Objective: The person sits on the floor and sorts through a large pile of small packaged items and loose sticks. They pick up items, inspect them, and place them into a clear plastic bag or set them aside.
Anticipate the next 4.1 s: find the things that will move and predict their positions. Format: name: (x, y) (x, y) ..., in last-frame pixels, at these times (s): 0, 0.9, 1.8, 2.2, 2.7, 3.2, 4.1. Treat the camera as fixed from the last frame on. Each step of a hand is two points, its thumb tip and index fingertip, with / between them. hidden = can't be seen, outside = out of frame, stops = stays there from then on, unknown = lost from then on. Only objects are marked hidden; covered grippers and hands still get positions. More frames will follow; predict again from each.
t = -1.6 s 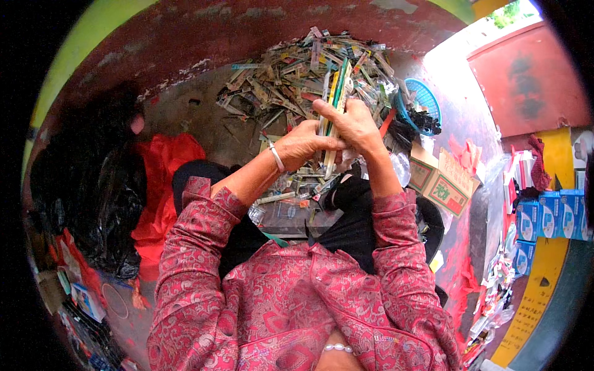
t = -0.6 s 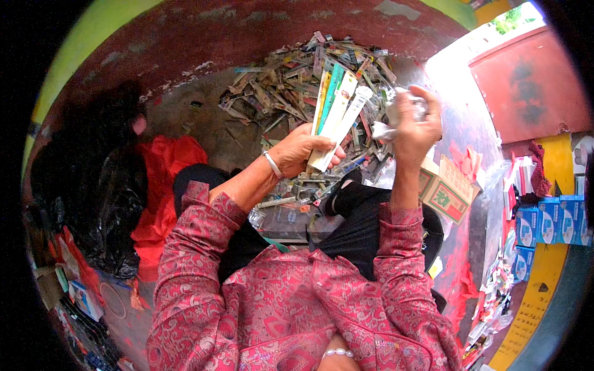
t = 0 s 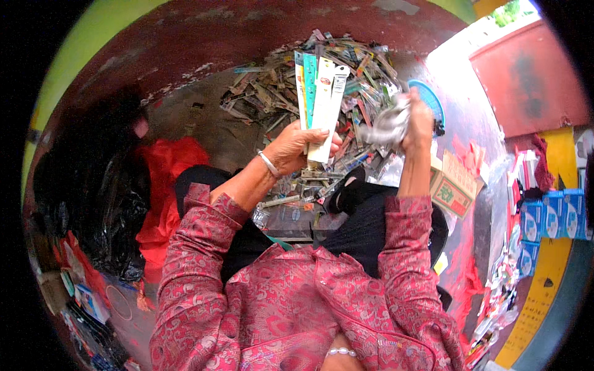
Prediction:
bunch of slim pen refill packets: (319, 105) (336, 136) (306, 109) (297, 84) (306, 100) (334, 133) (344, 118)
white wiping cloth: (390, 125) (361, 162) (317, 151) (317, 149) (375, 138) (346, 166) (356, 156)
left hand: (328, 133)/(334, 127) (330, 161)/(335, 177) (336, 136)/(344, 118) (324, 105)/(326, 108) (318, 98)/(315, 109) (351, 153)/(349, 145) (346, 143)/(336, 145)
right hand: (412, 89)/(399, 98) (354, 112)/(339, 104) (337, 107)/(321, 105) (340, 107)/(315, 109) (396, 104)/(385, 106) (327, 123)/(325, 121) (352, 117)/(345, 110)

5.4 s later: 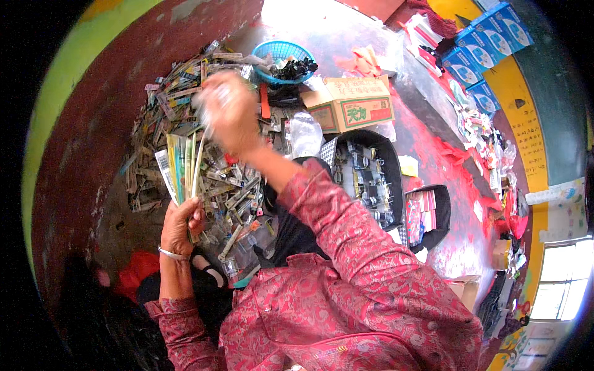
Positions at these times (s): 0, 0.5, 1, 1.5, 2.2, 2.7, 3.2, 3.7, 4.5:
bunch of slim pen refill packets: (185, 176) (179, 171) (181, 179) (183, 177) (200, 184) (184, 178) (184, 177) (187, 171) (182, 174)
white wiping cloth: (212, 107) (229, 107) (213, 185) (201, 134) (218, 115) (221, 187) (214, 177) (221, 185) (219, 174)
left hand: (196, 199)/(196, 198) (192, 191)/(196, 172) (189, 192)/(198, 191) (193, 193)/(199, 189) (209, 206)/(215, 193) (199, 190)/(204, 186) (182, 183)/(200, 181) (197, 185)/(201, 188) (190, 189)/(196, 175)
right hand: (211, 92)/(209, 89) (239, 73)/(240, 78) (179, 161)/(177, 157) (191, 117)/(198, 114) (184, 140)/(182, 132) (173, 162)/(184, 165) (182, 161)/(182, 162) (182, 166)/(185, 163) (189, 158)/(184, 156)

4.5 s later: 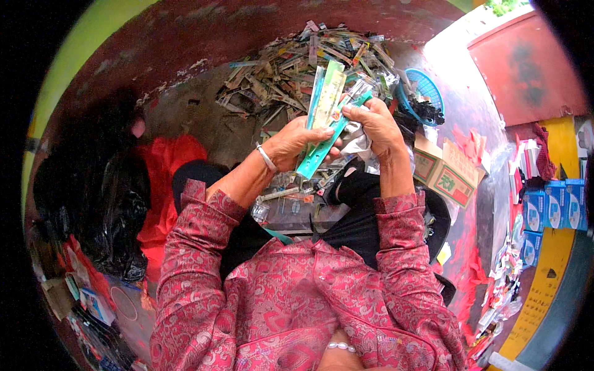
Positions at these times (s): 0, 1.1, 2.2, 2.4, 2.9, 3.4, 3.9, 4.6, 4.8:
bunch of slim pen refill packets: (329, 113) (321, 107) (329, 114) (335, 129) (324, 110) (322, 109) (329, 119) (325, 114) (324, 115)
white wiping cloth: (356, 141) (354, 142) (354, 111) (358, 108) (343, 133) (356, 132) (387, 102) (349, 136) (364, 125)
left hand: (334, 130)/(337, 124) (333, 127)/(333, 116) (334, 136)/(335, 136) (338, 150)/(337, 151) (332, 131)/(333, 131) (328, 125)/(331, 126) (332, 136)/(335, 136) (331, 126)/(335, 125) (330, 126)/(335, 128)
right hand: (346, 108)/(340, 103) (358, 94)/(356, 113) (354, 92)/(359, 91) (365, 76)/(368, 68) (334, 105)/(333, 112) (358, 96)/(358, 101) (411, 72)/(414, 76) (336, 107)/(329, 107) (369, 90)/(370, 95)

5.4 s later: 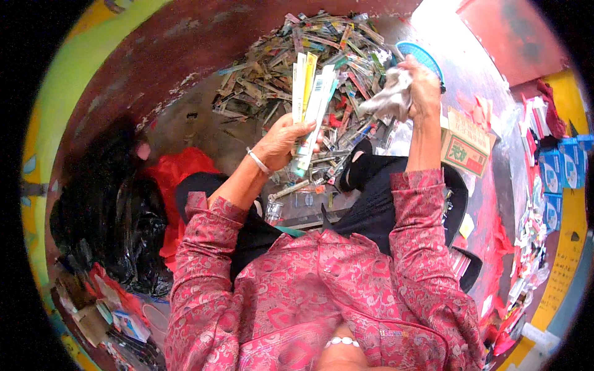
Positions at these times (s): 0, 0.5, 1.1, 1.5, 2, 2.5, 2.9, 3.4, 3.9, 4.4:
bunch of slim pen refill packets: (311, 107) (311, 113) (322, 120) (319, 126) (307, 119) (314, 143) (300, 119) (307, 116) (311, 118) (306, 125)
white wiping cloth: (392, 96) (341, 138) (347, 131) (345, 137) (352, 108) (317, 95) (362, 92) (349, 126) (358, 127) (312, 108)
left hand: (315, 121)/(323, 122) (303, 126)/(330, 137) (323, 144)/(338, 142) (322, 156)/(340, 158) (323, 128)/(329, 124) (335, 143)/(332, 143) (317, 122)/(319, 122) (321, 123)/(328, 124) (315, 117)/(332, 116) (325, 124)/(331, 127)
right hand: (407, 59)/(398, 65) (315, 104)/(309, 99) (321, 99)/(320, 93) (317, 107)/(315, 102) (360, 64)/(355, 72) (325, 78)/(328, 75) (368, 63)/(354, 70) (324, 96)/(320, 98) (332, 95)/(325, 97) (305, 104)/(308, 94)

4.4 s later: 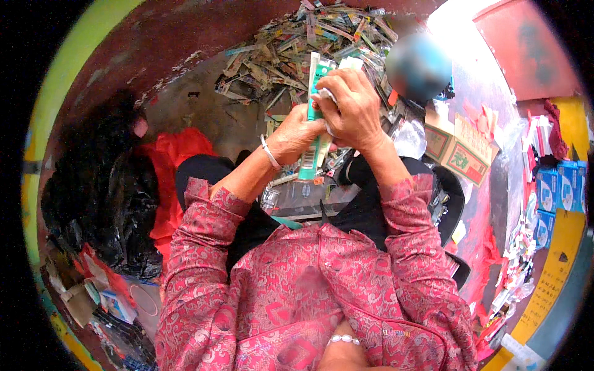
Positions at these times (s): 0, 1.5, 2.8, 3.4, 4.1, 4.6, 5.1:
bunch of slim pen refill packets: (317, 116) (322, 113) (320, 112) (305, 101) (300, 88) (306, 74) (313, 139)
white wiping cloth: (327, 100) (371, 128) (386, 101) (395, 86) (346, 146) (345, 148) (392, 80)
left hand: (337, 118)/(342, 121) (326, 106)/(347, 106) (334, 123)/(341, 106) (322, 112)/(330, 96) (309, 83)/(323, 74) (320, 86)/(333, 82) (312, 91)/(345, 121)
right hand: (320, 94)/(324, 84) (344, 89)/(337, 85) (384, 63)/(382, 68) (402, 56)/(400, 64) (320, 117)/(312, 116) (317, 123)/(313, 112) (353, 103)/(348, 94)

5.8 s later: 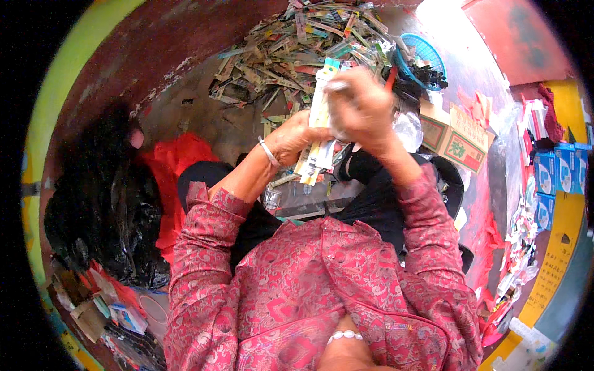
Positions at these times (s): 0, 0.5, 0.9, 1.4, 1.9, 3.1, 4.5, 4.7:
bunch of slim pen refill packets: (320, 121) (329, 124) (321, 137) (313, 107) (319, 103) (324, 116) (315, 103) (318, 104)
white wiping cloth: (338, 97) (377, 70) (301, 104) (348, 131) (350, 125) (379, 73) (332, 112) (337, 109)
left hand: (337, 136)/(341, 129) (338, 145)/(343, 138) (337, 144)/(339, 131) (328, 118)/(330, 112) (324, 122)/(331, 104) (334, 137)/(340, 122) (327, 119)/(327, 102) (329, 122)/(332, 104)
right hand: (338, 86)/(342, 79) (388, 48)/(392, 46) (305, 103)/(308, 96) (331, 79)/(334, 93) (329, 90)/(329, 88) (398, 40)/(394, 48) (320, 89)/(341, 95) (327, 90)/(340, 87)

